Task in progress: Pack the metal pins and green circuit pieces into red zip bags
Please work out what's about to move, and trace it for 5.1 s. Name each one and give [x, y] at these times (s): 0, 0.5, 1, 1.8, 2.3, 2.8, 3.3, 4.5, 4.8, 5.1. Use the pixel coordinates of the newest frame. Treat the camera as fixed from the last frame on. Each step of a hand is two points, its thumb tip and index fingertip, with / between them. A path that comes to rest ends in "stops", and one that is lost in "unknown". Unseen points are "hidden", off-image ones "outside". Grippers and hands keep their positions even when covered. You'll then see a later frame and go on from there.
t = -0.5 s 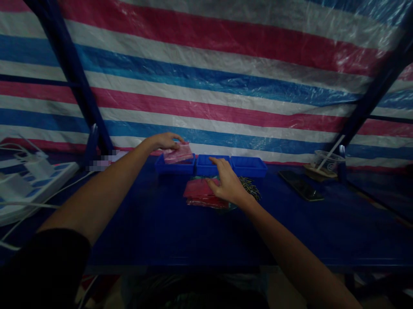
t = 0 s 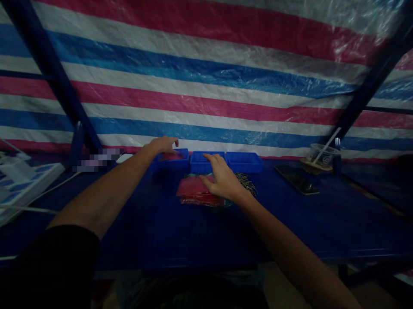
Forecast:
red zip bag: [196, 187] [196, 187] [196, 187] [193, 188] [190, 184] [188, 180] [188, 179] [187, 166] [192, 171] [192, 167]
left hand: [176, 155]/[178, 148] [181, 153]/[171, 159] [187, 153]/[182, 155] [184, 157]/[183, 157] [181, 168]/[183, 164] [182, 169]/[184, 164] [182, 170]/[185, 165] [178, 168]/[180, 176] [182, 169]/[187, 176] [184, 170]/[186, 177]
right hand: [202, 176]/[202, 156] [198, 189]/[200, 181] [195, 195]/[198, 182] [194, 195]/[196, 186] [195, 197]/[196, 186] [194, 196]/[193, 183] [195, 196]/[193, 184] [201, 174]/[202, 178] [206, 162]/[206, 174] [205, 162]/[205, 171]

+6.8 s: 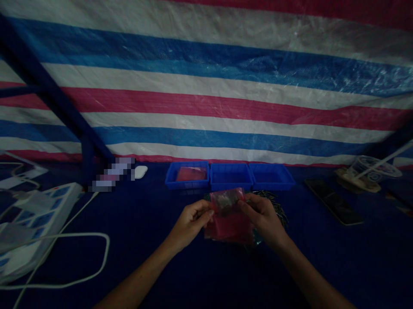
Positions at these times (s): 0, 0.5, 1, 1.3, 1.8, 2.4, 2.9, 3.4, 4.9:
red zip bag: [228, 212] [220, 206] [225, 225] [228, 212] [224, 213] [226, 210] [207, 188] [192, 172] [187, 173]
left hand: [215, 211]/[215, 214] [214, 210]/[216, 206] [207, 221]/[215, 220] [205, 215]/[217, 218] [219, 214]/[222, 207] [225, 218]/[223, 208] [202, 193]/[201, 186] [181, 173]/[183, 172] [208, 200]/[212, 192]
right hand: [238, 201]/[235, 206] [241, 218]/[228, 216] [238, 200]/[231, 216] [237, 208]/[235, 206] [234, 219]/[229, 219] [238, 209]/[235, 210] [253, 188]/[257, 195] [250, 192]/[250, 194] [237, 211]/[236, 216]

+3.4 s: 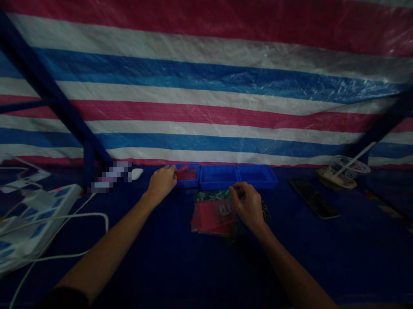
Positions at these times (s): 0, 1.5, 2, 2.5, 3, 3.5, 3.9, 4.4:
red zip bag: [215, 215] [209, 214] [212, 200] [208, 206] [196, 188] [195, 199] [199, 195] [187, 188]
left hand: [173, 174]/[175, 173] [194, 195]/[199, 190] [206, 204]/[208, 196] [202, 204]/[205, 202] [191, 193]/[193, 187] [192, 196]/[196, 193] [189, 199]/[196, 195] [172, 181]/[192, 188]
right hand: [231, 188]/[233, 190] [220, 205]/[219, 209] [222, 193]/[221, 197] [214, 201]/[216, 205] [205, 185]/[203, 190] [197, 204]/[204, 216] [207, 192]/[204, 201] [206, 200]/[196, 194]

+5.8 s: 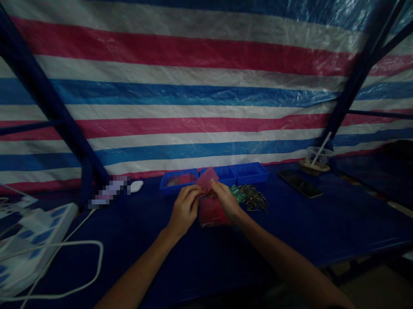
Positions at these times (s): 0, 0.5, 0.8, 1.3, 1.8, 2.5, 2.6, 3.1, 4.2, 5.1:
red zip bag: [206, 182] [200, 188] [201, 201] [202, 198] [206, 182] [205, 185] [206, 184] [176, 168] hidden [182, 180]
left hand: [196, 197]/[203, 192] [186, 191]/[192, 195] [186, 195]/[190, 203] [189, 195]/[197, 199] [195, 200]/[204, 195] [196, 191]/[204, 185] [204, 194]/[205, 187] [173, 169]/[170, 164] unknown
right hand: [208, 182]/[204, 190] [213, 187]/[212, 186] [206, 192]/[207, 195] [210, 194]/[209, 194] [219, 177]/[214, 183] [214, 184]/[216, 173] [214, 185]/[216, 174] [217, 180]/[217, 179] [216, 181]/[215, 182] [213, 206]/[211, 195]

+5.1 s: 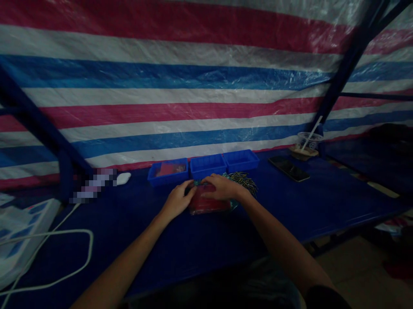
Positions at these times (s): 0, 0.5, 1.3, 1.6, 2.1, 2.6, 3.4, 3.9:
red zip bag: [208, 197] [205, 194] [194, 189] [202, 185] [199, 184] [189, 171] [194, 181] [166, 164]
left hand: [198, 188]/[198, 183] [195, 185]/[195, 180] [188, 178]/[189, 182] [193, 181]/[193, 179] [190, 178]/[191, 179] [185, 177]/[184, 174] [188, 178]/[190, 176] [162, 163]/[160, 162]
right hand: [203, 194]/[201, 183] [208, 187]/[201, 181] [203, 176]/[205, 179] [206, 167]/[209, 171] [203, 175]/[207, 177] [208, 165]/[210, 171] [205, 185]/[195, 187] [204, 178]/[203, 171]

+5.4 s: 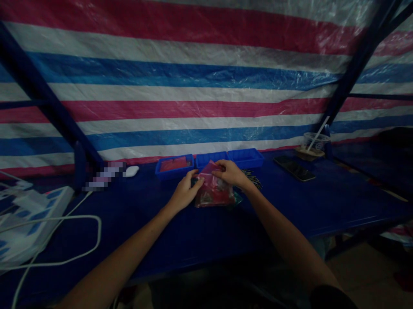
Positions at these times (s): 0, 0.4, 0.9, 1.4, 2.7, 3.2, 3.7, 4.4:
red zip bag: [211, 178] [209, 168] [203, 166] [202, 177] [196, 169] [176, 160] stops
left hand: [203, 179]/[201, 172] [204, 179]/[201, 174] [193, 172]/[191, 172] [188, 176]/[195, 177] [180, 162]/[200, 170] [178, 159]/[177, 157] unknown
right hand: [212, 173]/[211, 170] [210, 164]/[211, 161] [211, 161]/[212, 167] [206, 171]/[207, 161] [209, 174]/[199, 166] [204, 176]/[201, 169] [208, 177]/[208, 172] [215, 184]/[215, 185]

